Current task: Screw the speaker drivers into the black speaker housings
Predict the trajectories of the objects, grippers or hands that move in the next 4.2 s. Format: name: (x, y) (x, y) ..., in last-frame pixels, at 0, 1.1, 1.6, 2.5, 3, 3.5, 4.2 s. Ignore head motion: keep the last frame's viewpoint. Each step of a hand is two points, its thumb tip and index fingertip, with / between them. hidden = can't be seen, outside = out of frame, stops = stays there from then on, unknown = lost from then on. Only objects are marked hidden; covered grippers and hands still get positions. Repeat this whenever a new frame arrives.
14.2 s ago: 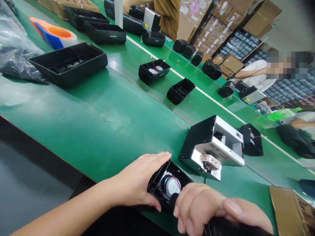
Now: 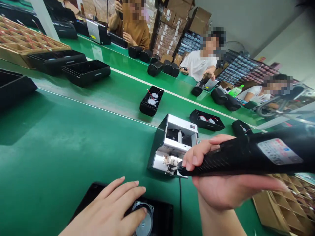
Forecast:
black electric screwdriver: (246, 156) outside (245, 228) (239, 221) (226, 224) (227, 234) (248, 159)
black speaker housing: (125, 213) (124, 223) (126, 223) (126, 227) (127, 226) (125, 225) (126, 219)
left hand: (128, 232)/(144, 213) outside/(146, 214) (135, 229)/(146, 217) (137, 230)/(146, 219) (137, 227)/(147, 217) (138, 225)/(147, 217) (135, 230)/(147, 216)
right hand: outside/(213, 144) (252, 212)/outside outside/(217, 193) (226, 213)/(199, 191) outside/(175, 201) outside/(189, 206) outside/(220, 150)

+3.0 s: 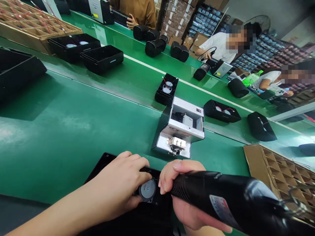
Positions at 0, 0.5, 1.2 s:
black electric screwdriver: (221, 197) (223, 203) (252, 130)
right hand: (230, 235)/(175, 169) (243, 222)/(188, 172) unknown

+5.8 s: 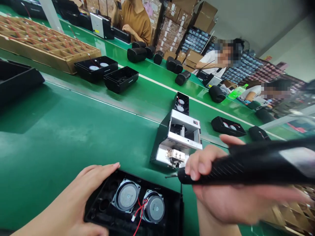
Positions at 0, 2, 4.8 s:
black electric screwdriver: (251, 164) (253, 173) hidden
black speaker housing: (135, 205) (136, 206) (134, 212)
left hand: outside/(114, 167) outside/(116, 168) outside/(121, 170)

